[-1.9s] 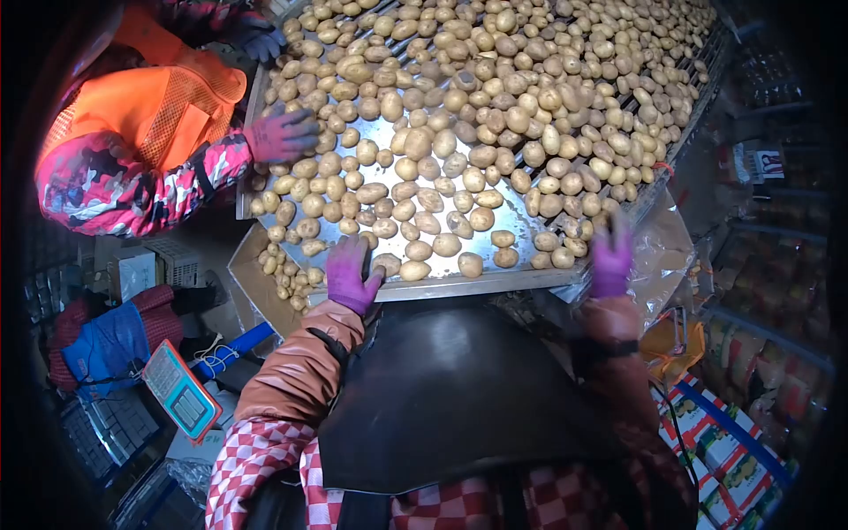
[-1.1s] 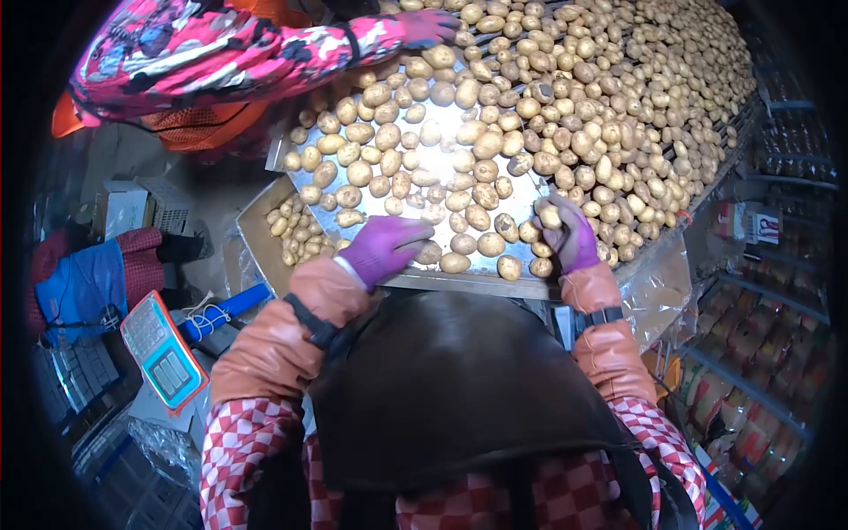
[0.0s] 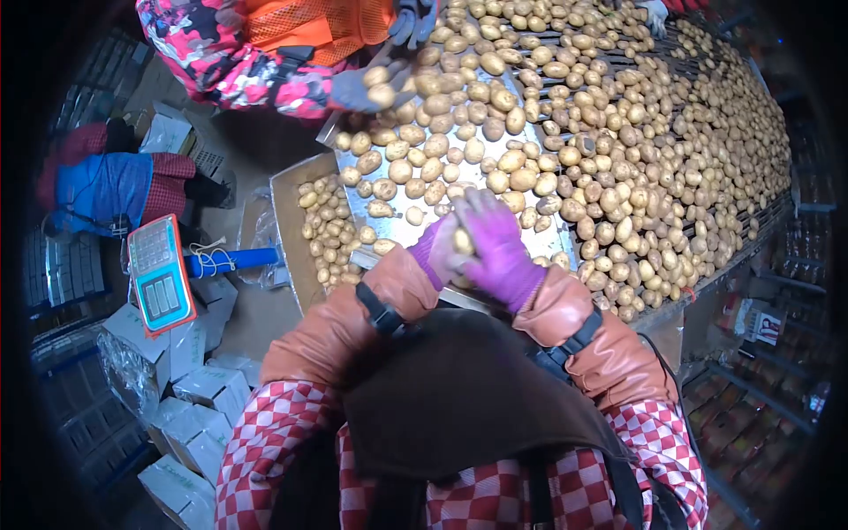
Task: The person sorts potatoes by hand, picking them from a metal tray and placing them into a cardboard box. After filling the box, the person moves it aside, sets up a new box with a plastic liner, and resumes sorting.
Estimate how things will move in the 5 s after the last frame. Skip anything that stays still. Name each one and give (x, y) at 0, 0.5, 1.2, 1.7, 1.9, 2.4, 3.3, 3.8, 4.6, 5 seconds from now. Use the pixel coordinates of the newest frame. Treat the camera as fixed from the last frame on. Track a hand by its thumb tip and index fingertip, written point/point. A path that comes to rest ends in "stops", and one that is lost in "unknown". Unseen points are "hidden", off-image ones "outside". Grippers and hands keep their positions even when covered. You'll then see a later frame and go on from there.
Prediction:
pale yellow potato: hidden hidden hidden hidden hidden hidden hidden (643, 235) (574, 273) (590, 254)
left hand: (486, 248)/(490, 211) (326, 257)/(320, 250) (428, 240)/(428, 225) (439, 249)/(447, 232) (338, 226)/(329, 215) (489, 249)/(498, 229) (547, 189)/(560, 158) (526, 238)/(555, 214) (356, 214)/(359, 201) (428, 233)/(430, 213)
right hand: (456, 246)/(459, 199) (446, 173)/(450, 158) (543, 196)/(526, 186) (491, 244)/(484, 223) (619, 231)/(629, 221) (564, 291)/(580, 269) (637, 240)/(652, 225) (633, 237)/(648, 230) (575, 272)/(577, 252) (590, 260)/(589, 244)

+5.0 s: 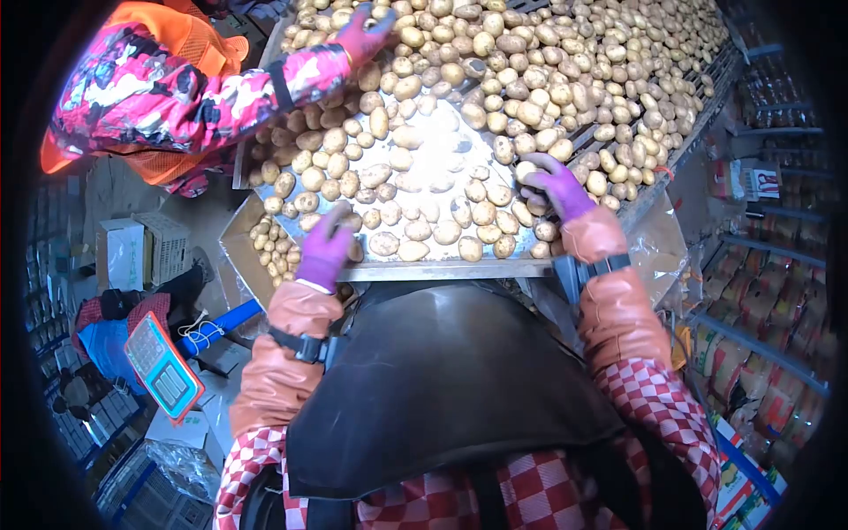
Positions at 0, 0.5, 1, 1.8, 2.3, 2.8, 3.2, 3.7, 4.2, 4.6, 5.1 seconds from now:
left hand: (349, 226)/(345, 206) (439, 226)/(447, 195) (336, 232)/(331, 215) (432, 117)/(430, 101) (449, 192)/(449, 162) (366, 219)/(385, 216) (368, 232)/(373, 201) (320, 233)/(332, 211) (220, 295)/(219, 278) (322, 232)/(310, 212) (474, 221)/(497, 175)
right hand: (527, 178)/(522, 163) (438, 205)/(426, 197) (541, 112)/(568, 92) (486, 83)/(481, 69) (485, 97)/(480, 87) (494, 101)/(490, 87) (454, 125)/(446, 100) (330, 261)/(304, 202) (521, 72)/(535, 45) (511, 143)/(518, 116) (525, 214)/(523, 186)

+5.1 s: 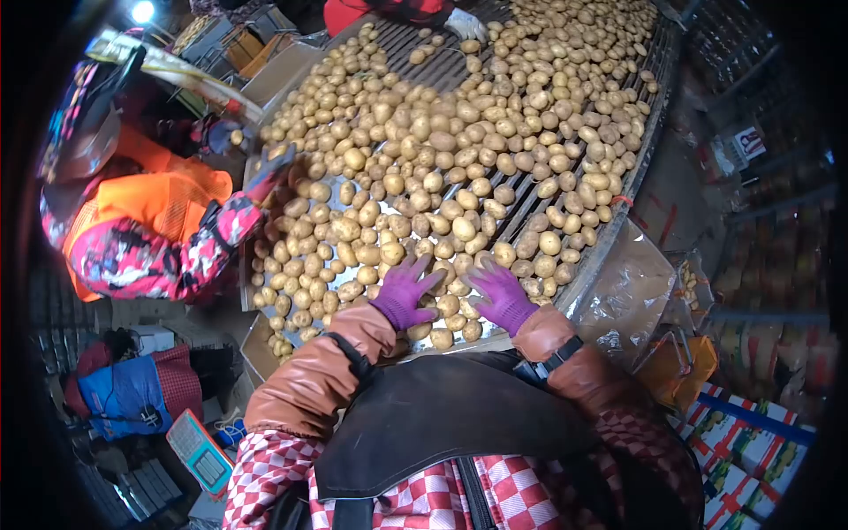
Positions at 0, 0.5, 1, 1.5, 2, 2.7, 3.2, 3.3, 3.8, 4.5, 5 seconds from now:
left hand: (431, 316)/(442, 272) (416, 277)/(417, 245) (409, 239)/(409, 228) (434, 235)/(437, 230) (390, 234)/(407, 234) (406, 236)/(426, 232) (397, 245)/(413, 241) (405, 244)/(422, 247) (381, 255)/(397, 250) (294, 348)/(271, 352) (322, 345)/(301, 348)
right hand: (475, 299)/(466, 275) (472, 185)/(474, 164) (476, 189)/(483, 171) (479, 215)/(484, 193) (431, 173)/(436, 164) (415, 237)/(414, 219) (457, 144)/(462, 124) (433, 188)/(433, 164) (606, 138)/(617, 141) (531, 116)/(532, 104) (519, 106)/(523, 94)

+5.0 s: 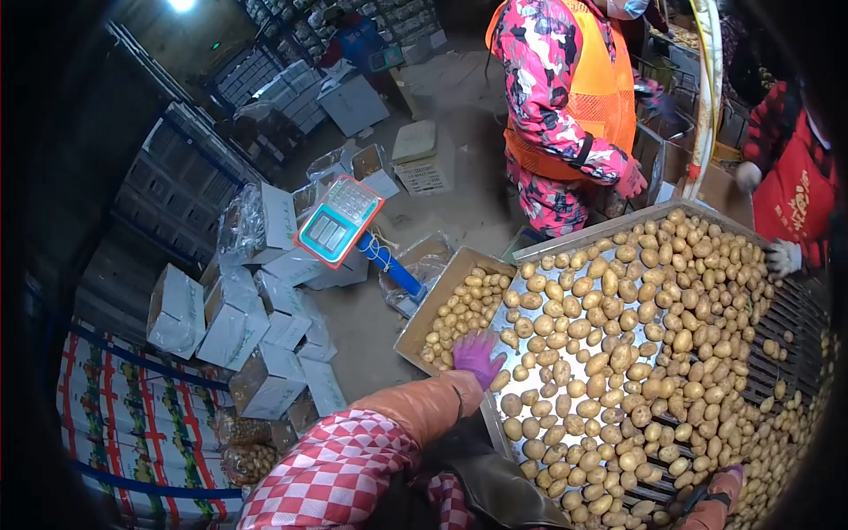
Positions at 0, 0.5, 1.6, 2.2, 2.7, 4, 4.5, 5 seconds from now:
left hand: (504, 358)/(495, 333) (503, 357)/(495, 333) (503, 365)/(500, 340) (489, 386)/(508, 351) (488, 389)/(509, 357) (484, 379)/(503, 348) (481, 371)/(501, 345) (479, 371)/(501, 348)
right hand: (732, 463)/(742, 460) (730, 472)/(739, 471) (479, 336)/(484, 328) (624, 461)/(648, 456) (598, 496)/(616, 512) (604, 479)/(622, 475) (676, 477)/(695, 485) outside

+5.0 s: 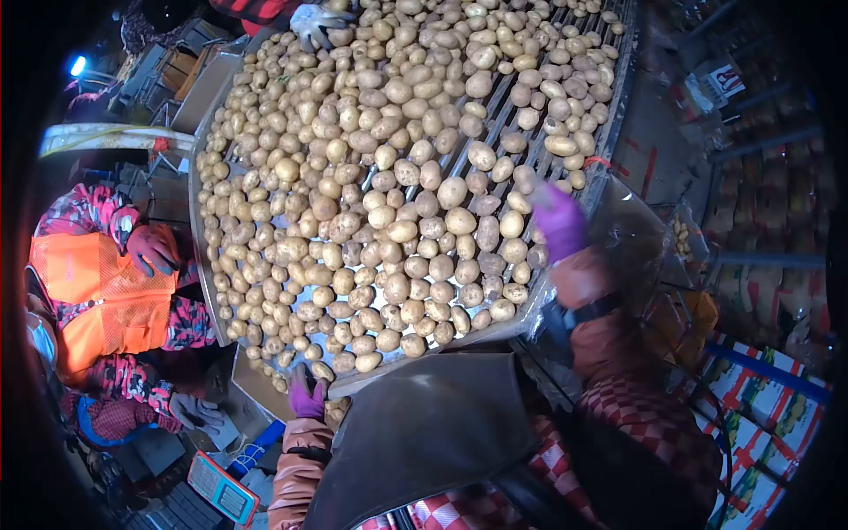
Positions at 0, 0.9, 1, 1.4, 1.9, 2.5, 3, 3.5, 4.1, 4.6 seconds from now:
oval yellow potato: hidden (458, 221) (427, 236) (335, 319) (289, 408) (322, 371) (322, 371) (322, 371) hidden hidden
smooth yellow potato: (526, 182) (472, 247) (441, 279) (331, 384) (288, 451) (316, 413) (323, 402) (376, 351) (478, 305) (687, 330)
left hand: (322, 385)/(299, 364) (324, 380)/(296, 365) (324, 378)/(295, 363) (297, 404)/(290, 383) (319, 450)/(331, 441) (331, 434)/(344, 429) (326, 433)/(334, 429) (295, 394)/(284, 378) (335, 348)/(310, 328) (339, 345)/(314, 321)
right hand: (530, 201)/(527, 182) (496, 254)/(460, 231) (473, 257)/(420, 249) (312, 387)/(305, 356) (269, 452)/(265, 431) (300, 408)/(297, 392) (315, 394)/(308, 391) (391, 335)/(364, 329) (486, 276)/(443, 287) (670, 323)/(668, 315)

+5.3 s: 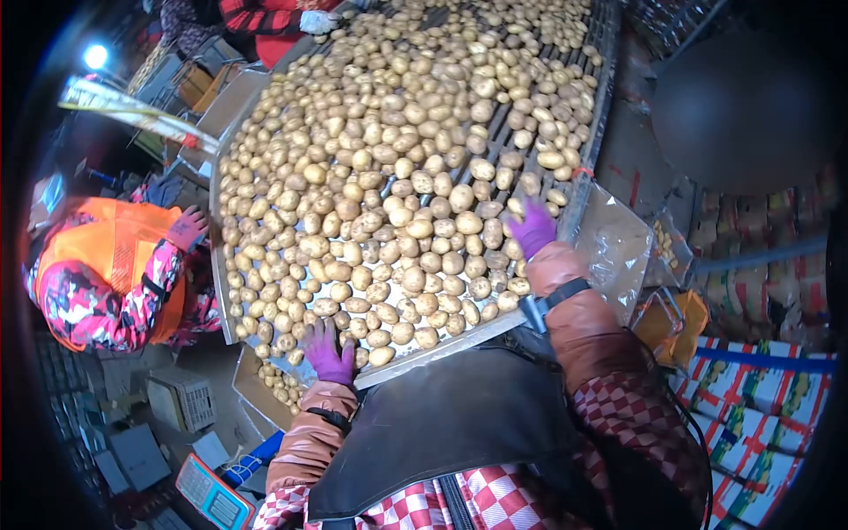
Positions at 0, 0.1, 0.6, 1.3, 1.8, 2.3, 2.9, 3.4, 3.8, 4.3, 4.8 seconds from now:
small tan potato: hidden hidden hidden hidden hidden (531, 143) (479, 210) (425, 280) (414, 286) (478, 296) (457, 293)
small tan potato: hidden hidden hidden hidden hidden hidden hidden hidden (398, 283) (466, 282) (443, 280)
left hand: (352, 344)/(331, 321) (353, 346)/(331, 321) (355, 351)/(333, 319) (341, 342)/(327, 315) (342, 343)/(332, 318) (314, 309)/(307, 292) (309, 268)/(293, 260) (338, 250)/(336, 240) (377, 266)/(375, 254) (290, 259)/(280, 250) (296, 257)/(290, 245)
right hand: (500, 224)/(518, 197) (466, 249)/(482, 214) (413, 197)/(413, 175) (434, 143)/(433, 118) (372, 276)/(356, 259) (521, 156)/(528, 134) (426, 268)/(417, 261) (416, 287)/(405, 277) (401, 262)/(392, 266) (475, 271)/(458, 271) (449, 276)/(437, 272)

